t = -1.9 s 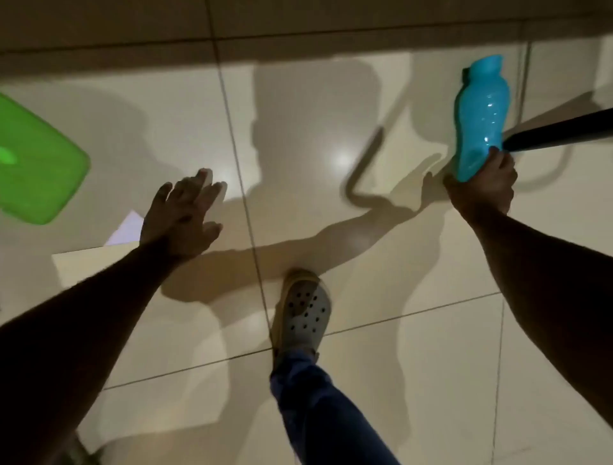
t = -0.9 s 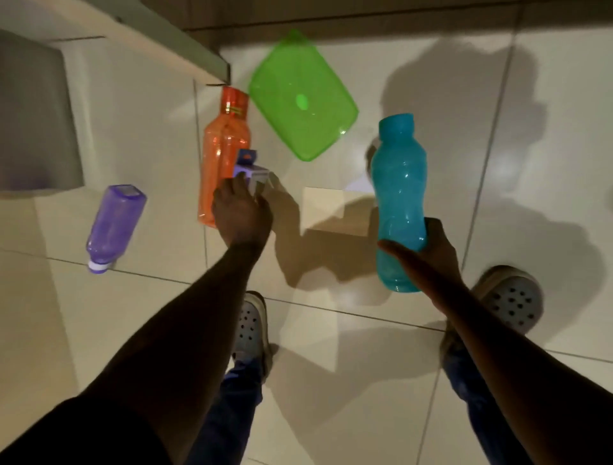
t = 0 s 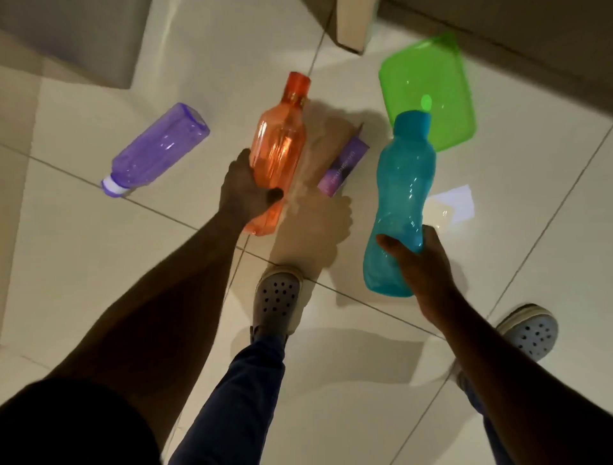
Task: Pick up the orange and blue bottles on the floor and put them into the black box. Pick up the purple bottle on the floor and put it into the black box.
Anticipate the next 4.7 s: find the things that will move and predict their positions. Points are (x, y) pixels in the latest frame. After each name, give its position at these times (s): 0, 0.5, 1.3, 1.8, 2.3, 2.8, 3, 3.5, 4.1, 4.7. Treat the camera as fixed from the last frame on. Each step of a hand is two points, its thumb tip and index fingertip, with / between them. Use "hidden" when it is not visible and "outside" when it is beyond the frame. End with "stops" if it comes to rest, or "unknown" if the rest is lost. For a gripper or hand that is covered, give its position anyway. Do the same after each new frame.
turquoise blue bottle: (401, 204) (344, 178) outside outside stops
transparent orange bottle: (278, 155) (49, 159) outside outside stops
light purple bottle with white collar: (156, 150) (156, 150) (156, 150) (156, 150) (156, 150) (150, 151) (120, 149) hidden hidden hidden

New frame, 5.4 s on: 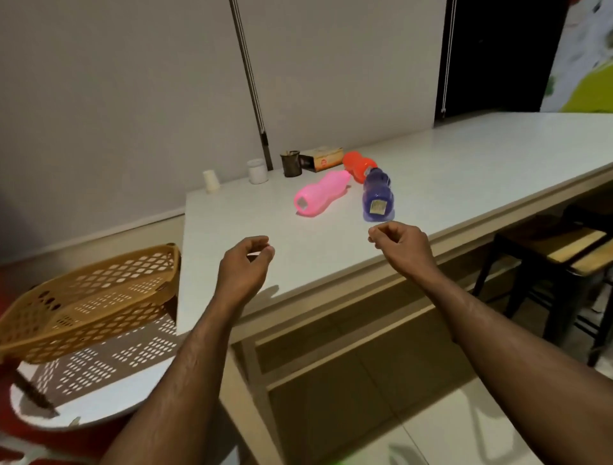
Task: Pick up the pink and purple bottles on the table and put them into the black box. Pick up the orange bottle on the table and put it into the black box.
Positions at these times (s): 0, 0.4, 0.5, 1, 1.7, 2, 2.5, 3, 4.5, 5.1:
pink bottle: (322, 193) (322, 193) (322, 193) (322, 193) (318, 197) (294, 219) (26, 360) outside outside outside
dark purple curvy bottle: (377, 195) (377, 195) (377, 195) (377, 195) (378, 190) (367, 190) (178, 270) outside hidden hidden
left hand: (273, 243)/(272, 232) (325, 218)/(307, 202) (330, 217)/(309, 195) (330, 204)/(305, 182) (324, 209)/(297, 199) (291, 232)/(260, 229) (4, 411)/outside outside (43, 354)/(46, 344) (299, 221)/(288, 212)
right hand: (374, 226)/(372, 229) (377, 203)/(391, 183) (369, 206)/(385, 180) (361, 213)/(370, 190) (372, 213)/(381, 186) (362, 205)/(380, 182) (184, 305)/(206, 257) outside (68, 357)/(76, 339) (336, 193)/(339, 184)

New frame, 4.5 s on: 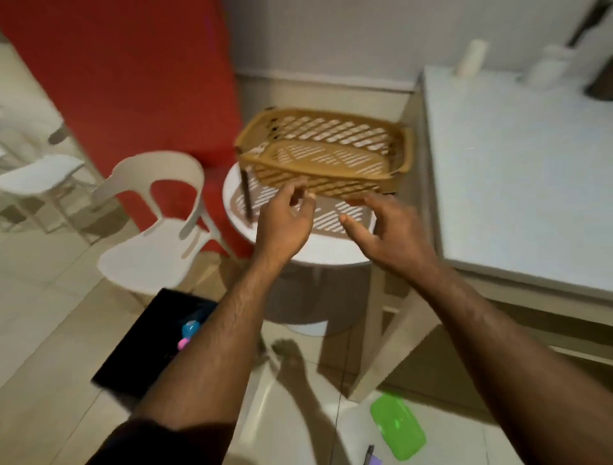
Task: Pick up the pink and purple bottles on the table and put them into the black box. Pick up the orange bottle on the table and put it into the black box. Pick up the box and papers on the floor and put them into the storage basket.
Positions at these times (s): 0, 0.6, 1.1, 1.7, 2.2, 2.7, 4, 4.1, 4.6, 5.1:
bright orange curvy bottle: outside outside outside outside (543, 108) (217, 283) (175, 396) stops
small purple and white box: (372, 457) (372, 457) (372, 457) (372, 457) (372, 457) (372, 457) (372, 457) (372, 457) (372, 457) outside
left hand: (312, 195)/(308, 184) outside outside outside outside/(600, 108) (231, 316)/(213, 307) outside outside outside outside
right hand: (344, 217)/(347, 199) outside outside outside outside (322, 328)/(321, 293) outside outside outside outside

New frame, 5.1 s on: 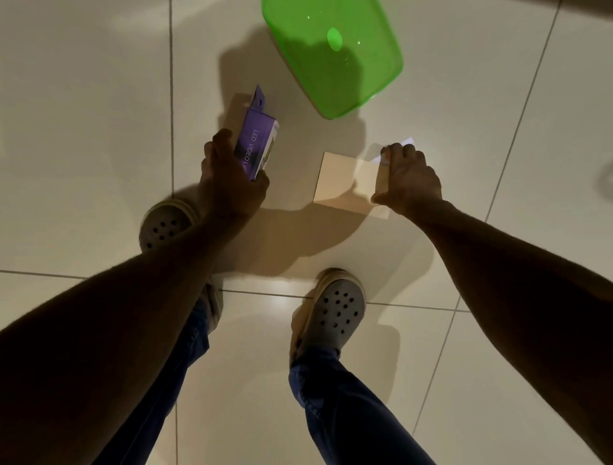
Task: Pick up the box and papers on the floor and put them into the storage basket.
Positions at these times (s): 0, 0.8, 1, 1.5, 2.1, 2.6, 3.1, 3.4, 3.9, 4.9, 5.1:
small purple and white box: (256, 142) outside hidden hidden hidden hidden hidden hidden hidden hidden hidden
beige paper sheet: (352, 184) (339, 222) hidden hidden hidden hidden hidden hidden hidden hidden hidden
left hand: (264, 171)/(230, 138) outside unknown
right hand: (375, 202)/(389, 160) (381, 274)/(427, 288) unknown

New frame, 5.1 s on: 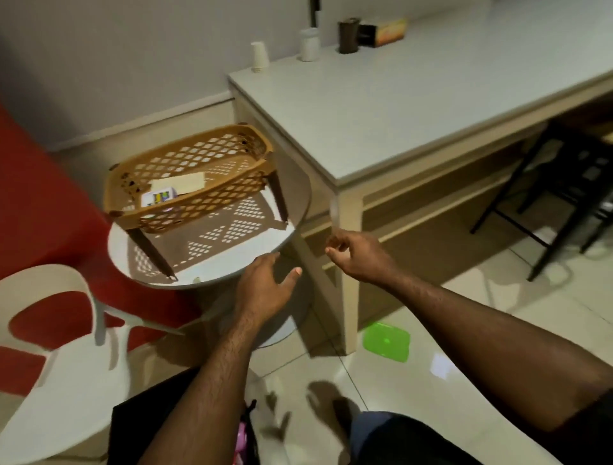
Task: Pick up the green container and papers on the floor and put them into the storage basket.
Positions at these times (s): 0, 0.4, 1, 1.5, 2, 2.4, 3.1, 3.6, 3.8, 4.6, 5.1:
green plastic container: (386, 341) (386, 341) (386, 341) (386, 341) (387, 340) (392, 341) (443, 315) (354, 338) (289, 322) (199, 143) (231, 175)
small white paper: (441, 365) (441, 365) (441, 365) (441, 365) (440, 365) (441, 363) (496, 300) (403, 307) (342, 296) (219, 65) (196, 141)
left hand: (299, 266)/(278, 250) (392, 301)/(375, 285) (455, 331)/(439, 329) (410, 351)/(401, 355) (389, 355)/(390, 356) (388, 356)/(389, 355) (416, 325)/(415, 314) (323, 361)/(321, 351) (256, 348)/(248, 343) (166, 149)/(160, 147) (193, 181)/(192, 186)
right hand: (327, 250)/(328, 251) (483, 309)/(480, 311) (520, 344)/(518, 340) (462, 360)/(460, 358) (443, 364)/(448, 354) (448, 364)/(450, 364) (501, 302)/(503, 301) (418, 310)/(422, 308) (360, 303)/(359, 299) (227, 66)/(222, 63) (203, 139)/(196, 136)

